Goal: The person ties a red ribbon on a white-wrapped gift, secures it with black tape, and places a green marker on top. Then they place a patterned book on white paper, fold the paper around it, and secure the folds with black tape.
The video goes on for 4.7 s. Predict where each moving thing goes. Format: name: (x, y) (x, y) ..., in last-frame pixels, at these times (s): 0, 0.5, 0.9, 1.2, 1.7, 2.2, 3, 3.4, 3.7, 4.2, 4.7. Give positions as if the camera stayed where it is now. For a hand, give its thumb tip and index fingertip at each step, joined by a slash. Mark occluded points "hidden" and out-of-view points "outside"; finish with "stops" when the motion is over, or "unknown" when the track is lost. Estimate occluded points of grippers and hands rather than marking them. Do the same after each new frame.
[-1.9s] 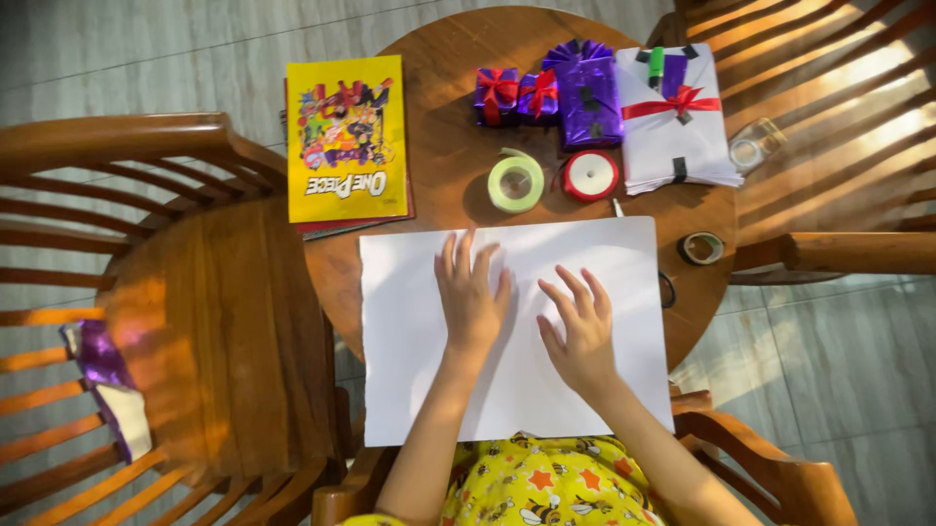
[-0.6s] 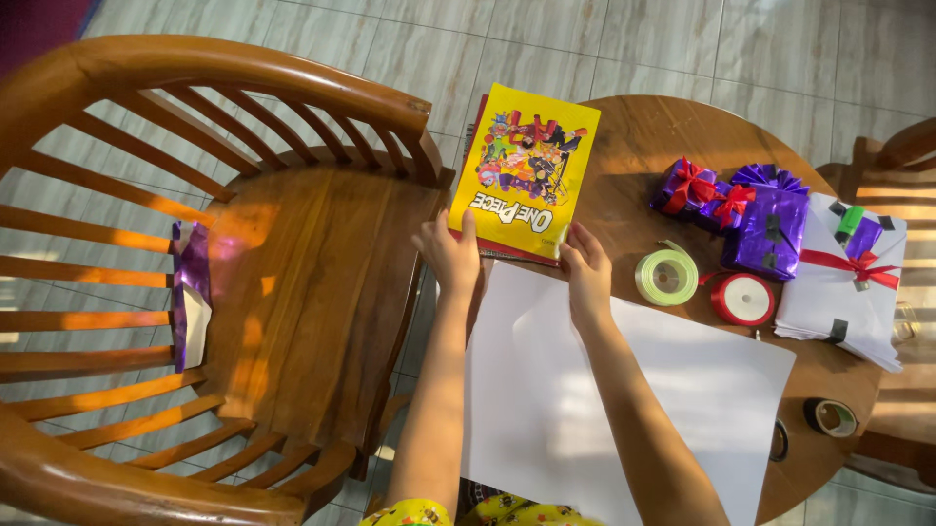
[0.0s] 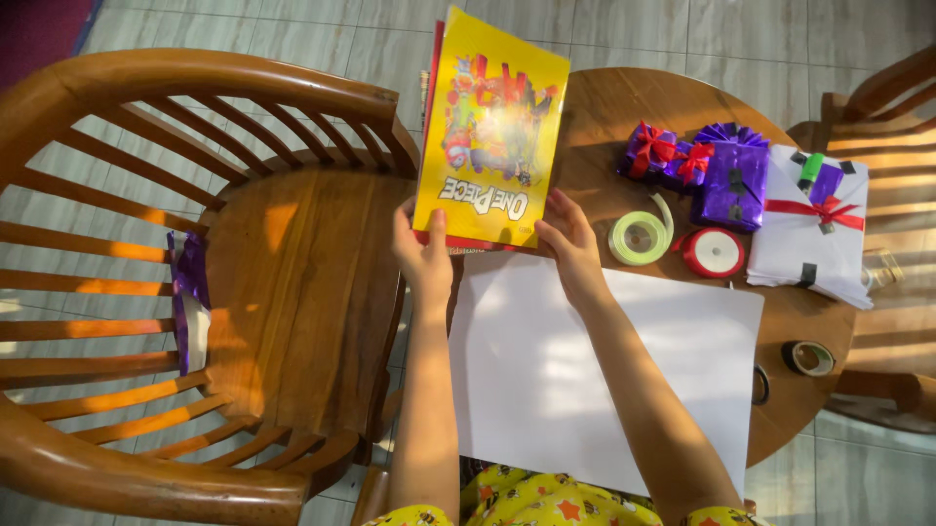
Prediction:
yellow One Piece book with red book beneath: (491, 131) (671, 247) (690, 323) (696, 344) (653, 353) (676, 361) (676, 361) (651, 352) (650, 346) (854, 374) (771, 330)
patterned notebook: (468, 248) (579, 197) (584, 269) (588, 315) (492, 315) (596, 346) (630, 334) (560, 312) (550, 317) (596, 348) (622, 375)
left hand: (439, 209)/(424, 198) (561, 314)/(537, 288) (618, 308)/(631, 295) (587, 312)/(593, 299) (442, 310)/(443, 295) (553, 319)/(551, 302) (609, 330)/(601, 299) (531, 311)/(519, 285) (519, 313)/(508, 289) (576, 335)/(556, 304) (606, 338)/(593, 306)
right hand: (541, 222)/(552, 188) (668, 302)/(674, 269) (707, 366)/(742, 323) (730, 369)/(754, 343) (684, 366)/(710, 325) (701, 365)/(693, 333) (700, 354)/(691, 333) (660, 368)/(706, 342) (665, 364)/(698, 348) (871, 403)/(902, 376) (799, 366)/(819, 323)

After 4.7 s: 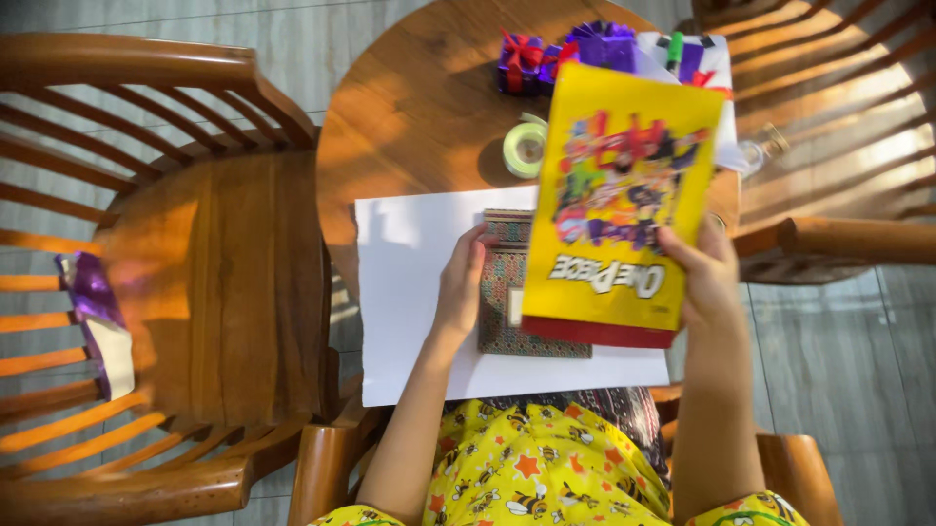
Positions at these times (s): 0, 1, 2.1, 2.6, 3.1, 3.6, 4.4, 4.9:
yellow One Piece book with red book beneath: (622, 202) (394, 105) (398, 92) stops
patterned notebook: (515, 285) (526, 292) (541, 298) (540, 300) (530, 277) (524, 269) (520, 280) (526, 283)
left hand: (486, 250)/(475, 225) (390, 143)/(358, 132) (489, 245)/(488, 204) (492, 272)/(485, 250) (485, 268)/(476, 254) (500, 278)/(472, 235) (497, 273)/(477, 232) (503, 274)/(487, 235)
right hand: (662, 234)/(676, 190) (511, 245)/(508, 222) (549, 258)/(539, 236) (609, 251)/(617, 244) (586, 293)/(591, 281) (562, 267)/(580, 231) (561, 273)/(568, 240) (567, 283)/(581, 248)

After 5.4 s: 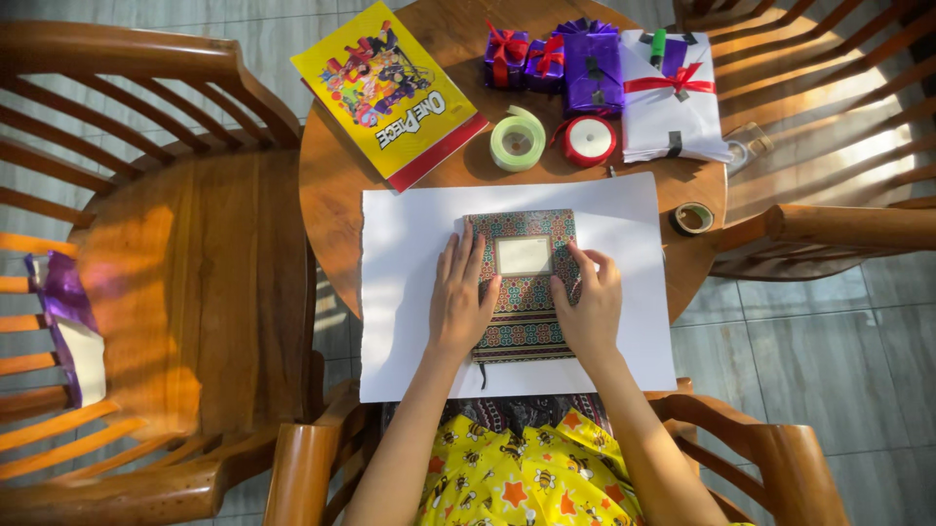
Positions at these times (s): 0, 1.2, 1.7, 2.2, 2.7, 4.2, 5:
white paper sheet: (513, 288) (513, 288) (513, 288) (519, 266) (518, 273) (528, 289) (519, 297)
left hand: (499, 276)/(478, 234) (503, 276)/(480, 227) (540, 265)/(512, 216) (541, 256)/(508, 214) (542, 253)/(507, 213) (538, 257)/(513, 215) (519, 249)/(506, 211)
right hand: (556, 280)/(572, 245) (555, 271)/(575, 236) (544, 205)/(541, 182) (520, 187)/(515, 179) (529, 209)/(520, 199) (588, 228)/(574, 208) (532, 243)/(528, 193)

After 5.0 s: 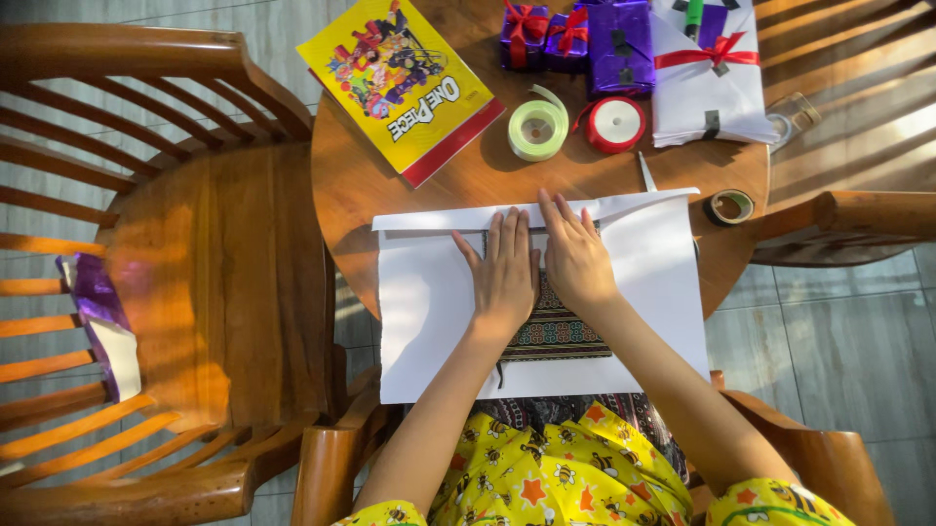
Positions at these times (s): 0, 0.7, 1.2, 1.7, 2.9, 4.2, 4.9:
white paper sheet: (538, 302) (538, 307) (520, 289) stops
black tape roll: (728, 207) (728, 207) (728, 207) (728, 207) (562, 251) (545, 284) (540, 291)
left hand: (537, 250)/(523, 211) (528, 262)/(498, 215) (521, 260)/(519, 225) (560, 255)/(563, 229) (561, 229)/(579, 223) (563, 283)/(556, 268) (551, 280)/(546, 268)
right hand: (550, 245)/(546, 194) (540, 257)/(544, 209) (529, 255)/(537, 206) (625, 248)/(615, 233) (612, 252)/(619, 218) (568, 261)/(572, 251) (554, 252)/(556, 240)

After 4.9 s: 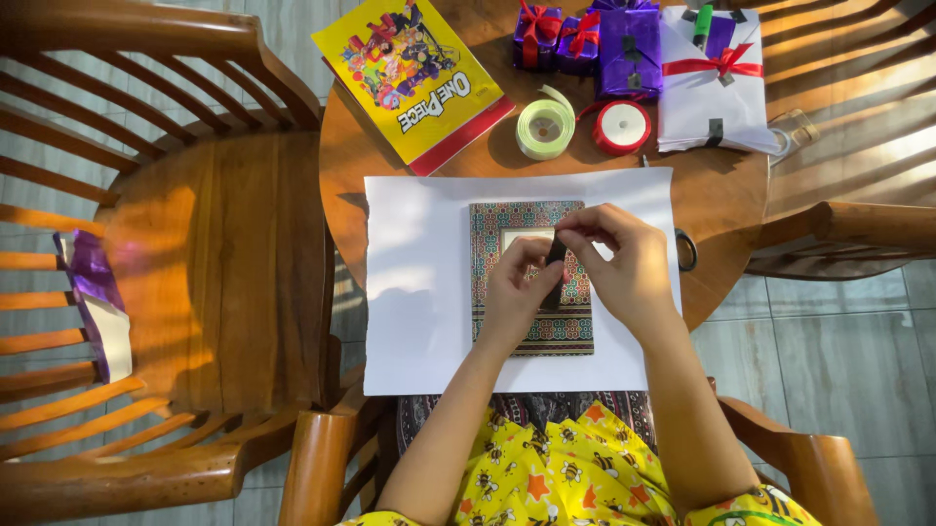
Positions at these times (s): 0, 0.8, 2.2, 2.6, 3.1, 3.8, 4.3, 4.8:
black tape roll: (546, 281) (565, 276) (586, 247) (535, 265) (502, 284) (521, 293) stops
black-handled scissors: (684, 247) (684, 247) (703, 243) (619, 266) (597, 280) (604, 284) stops
left hand: (561, 266)/(556, 255) (597, 294)/(581, 251) (627, 244)/(615, 213) (575, 272)/(551, 222) (535, 297)/(511, 251) (554, 318)/(538, 257) stops
right hand: (566, 238)/(567, 226) (590, 246)/(592, 235) (713, 276)/(713, 264) (618, 298)/(608, 293) (588, 311)/(596, 293) (610, 321)/(638, 302) (610, 322)/(653, 301) (611, 318)/(665, 302)

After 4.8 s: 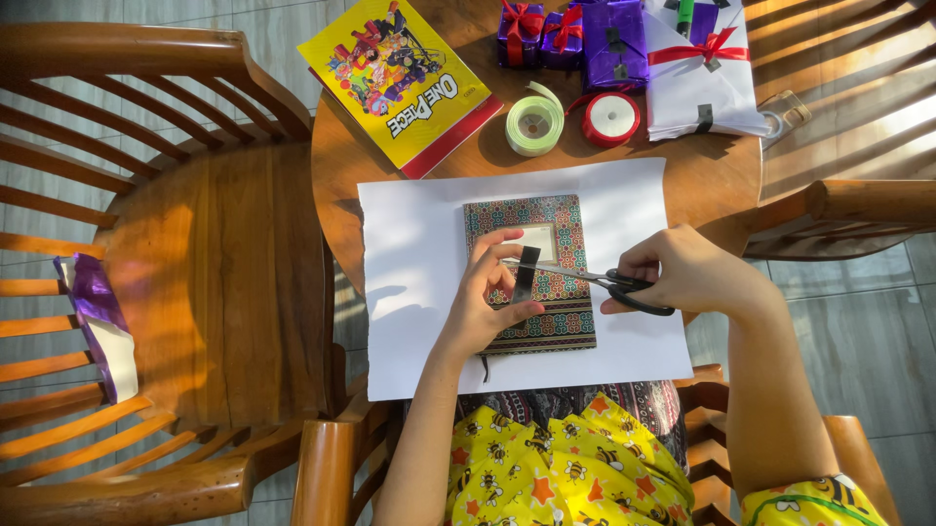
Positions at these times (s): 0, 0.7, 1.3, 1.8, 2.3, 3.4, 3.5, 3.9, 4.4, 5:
black tape roll: (513, 291) (514, 288) (520, 285) (535, 271) (540, 251) (532, 173) (532, 173) (531, 172) (527, 171) (537, 203)
black-handled scissors: (598, 279) (599, 279) (581, 241) (568, 259) stops
cut piece of black tape: hidden hidden (526, 229) (550, 228) (558, 206) (538, 112) (538, 113) (537, 106) stops
left hand: (545, 311)/(528, 247) (546, 308)/(529, 249) (548, 301)/(519, 232) (554, 300)/(543, 225) (566, 276)/(553, 205) (557, 166)/(526, 124) (556, 163)/(526, 123) (553, 161)/(524, 121) (550, 167)/(519, 126) (559, 212)/(528, 151)
right hand: (604, 310)/(657, 291) (606, 308)/(654, 290) (595, 272)/(605, 258) (579, 220)/(570, 214) (570, 196)/(574, 192) (539, 105)/(544, 94) (539, 102)/(542, 91) (538, 97)/(540, 88) (542, 95)/(547, 54) (553, 186)/(555, 182)

